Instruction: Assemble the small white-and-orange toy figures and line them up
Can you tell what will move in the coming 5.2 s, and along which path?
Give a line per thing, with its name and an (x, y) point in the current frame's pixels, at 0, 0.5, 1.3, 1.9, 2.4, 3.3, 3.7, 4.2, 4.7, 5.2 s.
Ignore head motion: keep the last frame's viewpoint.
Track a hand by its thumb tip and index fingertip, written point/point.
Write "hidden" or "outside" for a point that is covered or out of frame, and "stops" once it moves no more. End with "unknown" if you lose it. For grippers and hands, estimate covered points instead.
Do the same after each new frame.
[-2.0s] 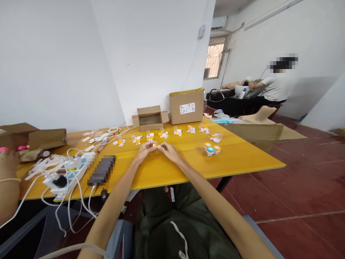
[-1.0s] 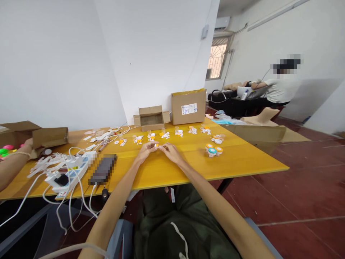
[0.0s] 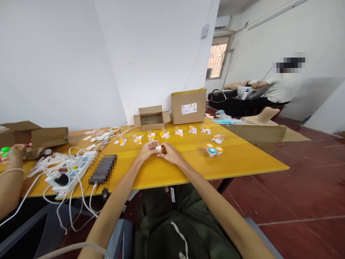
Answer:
small white-and-orange toy with round white cap: (159, 149) (170, 143) (188, 143) (196, 144) (196, 145) hidden hidden hidden hidden hidden
bunch of toys with teal, orange and white caps: (213, 150) (213, 150) (213, 150) hidden hidden hidden (193, 136) stops
pile of small white-and-orange toy parts: (218, 139) (218, 139) (218, 139) (218, 139) (218, 139) (218, 139) (218, 139) (218, 139) (214, 138) (210, 137)
right hand: (156, 156)/(157, 149) (168, 146)/(165, 141) (184, 146)/(183, 141) (190, 149)/(194, 142) (192, 149)/(197, 141) (185, 138)/(188, 134) (183, 131)/(188, 127) (214, 131)/(220, 130) unknown

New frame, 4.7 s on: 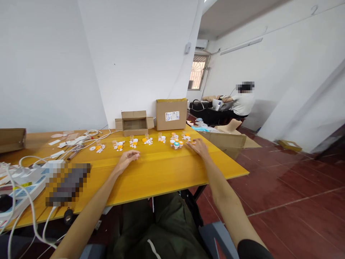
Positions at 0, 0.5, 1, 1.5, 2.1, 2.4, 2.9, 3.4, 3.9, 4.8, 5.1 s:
pile of small white-and-orange toy parts: (193, 146) (190, 145) (189, 145) (187, 147) (186, 147) (186, 147) (187, 148) (185, 151) (177, 157) (152, 159) (144, 157)

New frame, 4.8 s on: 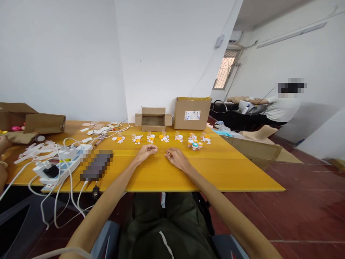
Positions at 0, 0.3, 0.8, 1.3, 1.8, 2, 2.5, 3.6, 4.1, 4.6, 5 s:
pile of small white-and-orange toy parts: (168, 155) (160, 152) stops
right hand: (165, 155)/(163, 154) (155, 152)/(155, 152) (161, 150)/(159, 145) (167, 146)/(166, 145) (168, 152)/(169, 149) (164, 160)/(165, 160) (169, 154)/(167, 155) (166, 157)/(160, 157) (166, 156)/(161, 154) (165, 156)/(162, 157) (161, 158)/(158, 157)

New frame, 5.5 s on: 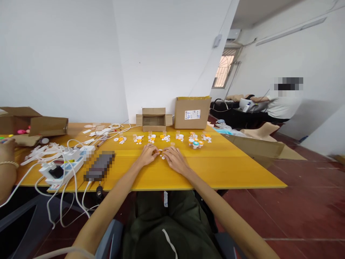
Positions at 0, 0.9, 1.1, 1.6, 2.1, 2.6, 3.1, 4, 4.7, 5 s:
round white cap: hidden (171, 150) (165, 147) (161, 147) stops
left hand: (159, 153)/(159, 155) (160, 153)/(161, 154) (161, 153)/(161, 154) (161, 153)/(161, 154) (160, 153)/(160, 152) (159, 151)/(160, 149) (158, 149)/(158, 146) (158, 150)/(157, 148) (159, 149)/(157, 149) (160, 150)/(159, 151)
right hand: (165, 155)/(161, 155) (172, 152)/(168, 153) (166, 149)/(163, 150) (164, 147)/(161, 148) (166, 150)/(163, 152) (166, 152)/(160, 152) (167, 154)/(160, 153) (170, 151)/(166, 147) (169, 151)/(162, 149) (170, 151)/(163, 147)

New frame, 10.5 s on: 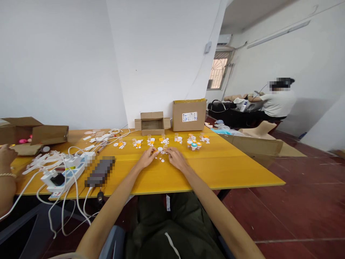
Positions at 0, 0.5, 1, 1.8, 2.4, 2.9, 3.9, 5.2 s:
round orange cap: hidden hidden hidden hidden (157, 155) (158, 160) (160, 164) (159, 163)
left hand: (159, 152)/(157, 153) (158, 151)/(157, 153) (154, 147)/(153, 154) (155, 147)/(152, 153) (161, 158)/(161, 155) (162, 163)/(161, 161) (162, 166)/(161, 164) (159, 161)/(159, 166)
right hand: (169, 155)/(162, 153) (164, 157)/(159, 157) (160, 161)/(160, 163) (167, 156)/(160, 155) (168, 155)/(161, 152) (168, 156)/(161, 153) (169, 155)/(162, 152) (172, 154)/(166, 152)

